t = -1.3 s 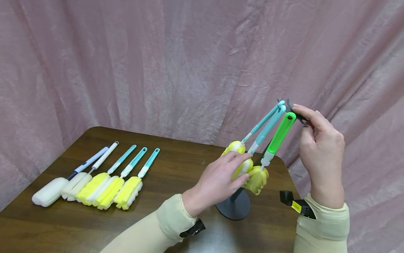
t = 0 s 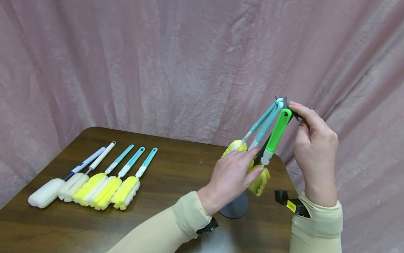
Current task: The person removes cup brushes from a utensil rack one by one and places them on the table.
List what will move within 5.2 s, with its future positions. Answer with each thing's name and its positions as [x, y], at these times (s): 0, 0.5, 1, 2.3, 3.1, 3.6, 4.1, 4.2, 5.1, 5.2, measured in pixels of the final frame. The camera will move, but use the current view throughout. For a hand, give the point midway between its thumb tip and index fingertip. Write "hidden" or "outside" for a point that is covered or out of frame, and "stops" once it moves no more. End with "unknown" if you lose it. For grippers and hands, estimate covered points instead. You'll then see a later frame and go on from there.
green-handled yellow sponge brush: [268, 153] [268, 153] [269, 153] [267, 152] [256, 152] [245, 152] [232, 151] [230, 151] [203, 152] [200, 153]
left hand: [258, 160] [264, 162] [268, 162] [263, 161] [253, 161] [242, 161] [230, 159] [228, 159] [202, 160] [199, 160]

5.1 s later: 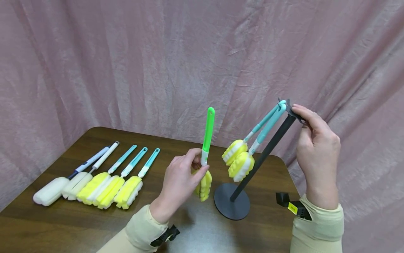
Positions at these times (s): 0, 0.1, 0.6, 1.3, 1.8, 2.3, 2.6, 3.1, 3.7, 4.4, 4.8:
green-handled yellow sponge brush: [205, 153] [202, 154] [190, 155] [182, 156] [175, 157] [170, 160] [167, 163] [163, 165] [160, 167] [158, 168] [157, 169]
left hand: [204, 161] [202, 161] [190, 162] [181, 163] [175, 161] [170, 162] [166, 167] [162, 168] [157, 170] [155, 172] [155, 172]

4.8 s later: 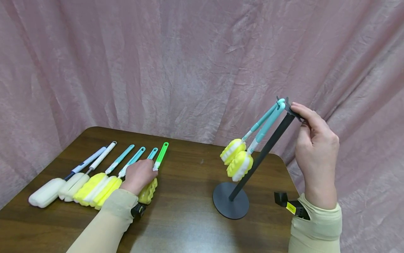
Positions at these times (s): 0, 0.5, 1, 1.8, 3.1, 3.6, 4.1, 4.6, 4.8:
left hand: [153, 173] [152, 173] [153, 173] [155, 173] [169, 172] [182, 174] [202, 176] [209, 177] [211, 177]
right hand: [298, 111] [298, 111] [298, 112] [298, 112] [298, 111] [294, 114] [288, 109] [292, 109] [294, 109]

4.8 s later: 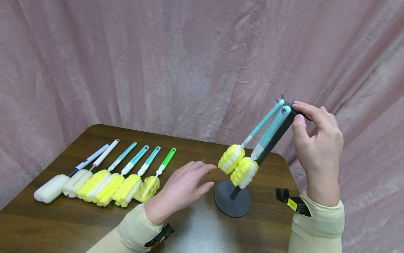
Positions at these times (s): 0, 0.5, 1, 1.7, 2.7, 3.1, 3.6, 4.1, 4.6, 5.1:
teal-handled yellow and white sponge brush: [249, 138] [253, 146] [257, 150] [256, 150] [257, 151] [255, 150] [255, 148] [252, 147] [243, 144] [229, 145]
teal-handled yellow and white sponge brush: [260, 148] [267, 153] [271, 155] stops
left hand: [213, 176] [219, 173] [235, 164] [253, 158] [253, 159] [250, 159] [249, 157] [245, 155] [237, 153] [225, 152]

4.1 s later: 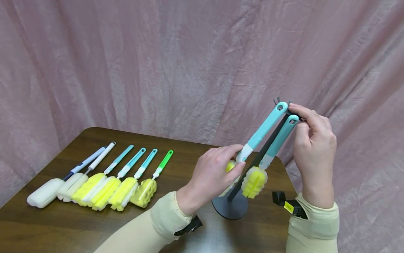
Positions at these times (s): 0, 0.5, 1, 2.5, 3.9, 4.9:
teal-handled yellow and white sponge brush: [248, 148] [240, 146] [226, 146] [188, 158] [179, 176] [174, 177]
left hand: [241, 157] [234, 155] [222, 154] [189, 162] [179, 172] [174, 171]

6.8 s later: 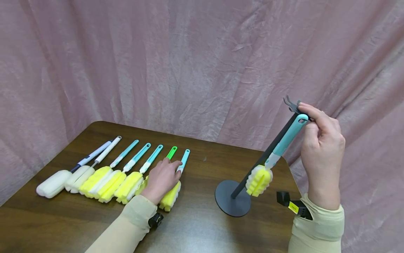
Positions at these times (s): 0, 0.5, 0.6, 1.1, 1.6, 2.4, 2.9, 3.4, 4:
left hand: [179, 167] [180, 161] [181, 161] [192, 161] [199, 167] [213, 167] [233, 172] [250, 176] [260, 168]

